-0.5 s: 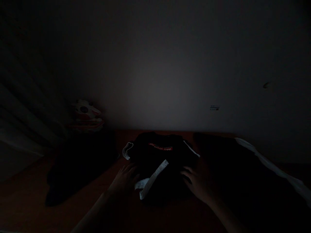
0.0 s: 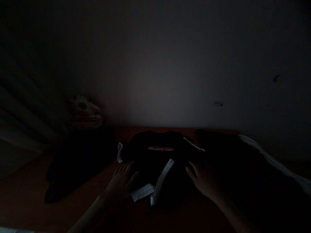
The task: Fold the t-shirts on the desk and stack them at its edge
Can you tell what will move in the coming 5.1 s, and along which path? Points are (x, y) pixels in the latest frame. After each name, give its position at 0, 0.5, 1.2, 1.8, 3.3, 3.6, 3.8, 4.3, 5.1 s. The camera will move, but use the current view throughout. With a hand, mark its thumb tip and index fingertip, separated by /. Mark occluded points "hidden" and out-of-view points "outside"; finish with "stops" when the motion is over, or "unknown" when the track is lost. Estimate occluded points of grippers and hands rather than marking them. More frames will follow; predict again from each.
black t-shirt with red lettering and white trim: (160, 168) (160, 155) (161, 167) (161, 170) (160, 178) stops
left hand: (134, 175)/(136, 165) (139, 168)/(140, 155) (109, 184)/(113, 175) (103, 196)/(106, 184) (101, 181)/(106, 178) (124, 154)/(126, 150) (122, 156)/(125, 153) unknown
right hand: (188, 171)/(188, 163) (180, 157)/(182, 153) (216, 188)/(213, 173) (230, 193)/(231, 189) (231, 194)/(227, 186) (197, 184)/(196, 174) (187, 185)/(187, 173) (188, 183)/(186, 173) (187, 182)/(189, 174)

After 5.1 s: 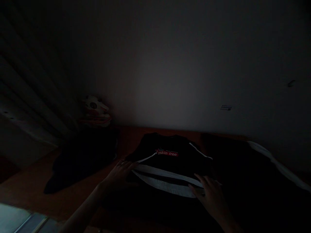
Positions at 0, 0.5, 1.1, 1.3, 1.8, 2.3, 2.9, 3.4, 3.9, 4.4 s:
black t-shirt with red lettering and white trim: (164, 178) (161, 186) (158, 182) (157, 182) (161, 178) (166, 179) (169, 176) (171, 176) (165, 179) (165, 179)
left hand: (134, 183)/(138, 167) (126, 172)/(125, 169) (130, 164)/(134, 160) (133, 164)/(135, 161) (138, 165)/(142, 160) (152, 153)/(149, 145) (182, 139)/(181, 144) (183, 142)/(181, 139) (168, 152)/(171, 150) (148, 157)/(147, 151)
right hand: (191, 184)/(193, 177) (194, 190)/(198, 198) (152, 152)/(155, 154) (154, 150)/(155, 153) (174, 154)/(174, 154) (200, 157)/(209, 160) (195, 161)/(195, 156) (196, 163)/(194, 158) (188, 175)/(186, 172) (188, 178)/(187, 167)

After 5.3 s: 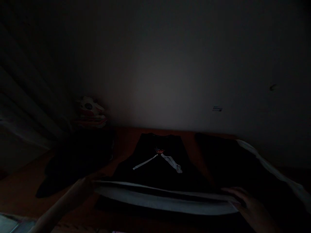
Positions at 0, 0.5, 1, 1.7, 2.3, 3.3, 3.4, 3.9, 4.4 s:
black t-shirt with red lettering and white trim: (159, 178) (159, 172) (163, 150) (160, 152) (160, 169) (156, 186) (156, 186) (156, 186) (166, 184)
left hand: (97, 181)/(103, 177) (101, 170)/(97, 177) (134, 143)/(132, 141) (122, 149)/(120, 150) unknown
right hand: (231, 199)/(221, 190) (226, 194)/(224, 197) (195, 153)/(198, 152) (199, 156)/(203, 158) (200, 178)/(198, 172) (163, 172)/(165, 161) (169, 169)/(173, 159) (181, 162)/(188, 157) (191, 171)/(190, 165)

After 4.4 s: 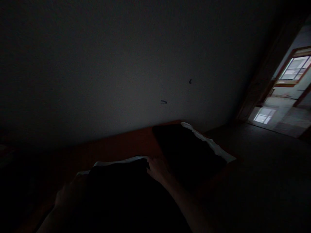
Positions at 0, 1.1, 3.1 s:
black t-shirt with red lettering and white trim: (119, 201) (190, 148) (190, 148)
right hand: (148, 167)/(148, 161) (161, 155)/(162, 155) (124, 165)/(129, 169)

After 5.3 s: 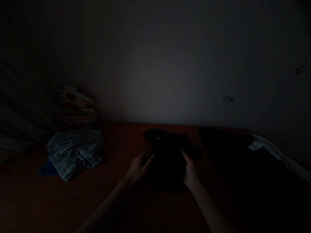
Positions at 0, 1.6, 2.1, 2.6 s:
black t-shirt with white PAWS logo: (168, 159) (173, 176) (156, 173) (161, 186)
left hand: (154, 157)/(153, 157) (118, 123)/(116, 117) (124, 180)/(129, 169) (117, 128)/(117, 120)
right hand: (181, 149)/(172, 148) (214, 132)/(213, 124) (206, 175)/(205, 163) (212, 143)/(210, 134)

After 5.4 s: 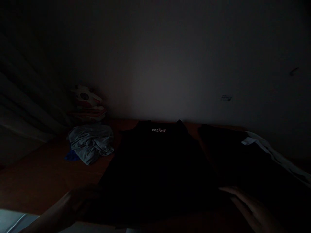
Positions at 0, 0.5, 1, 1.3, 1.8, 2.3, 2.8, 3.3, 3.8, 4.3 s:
black t-shirt with white PAWS logo: (158, 172) (159, 172) (161, 173) (161, 171) (161, 170) (163, 179) (163, 171) (162, 177) (162, 177) (156, 175)

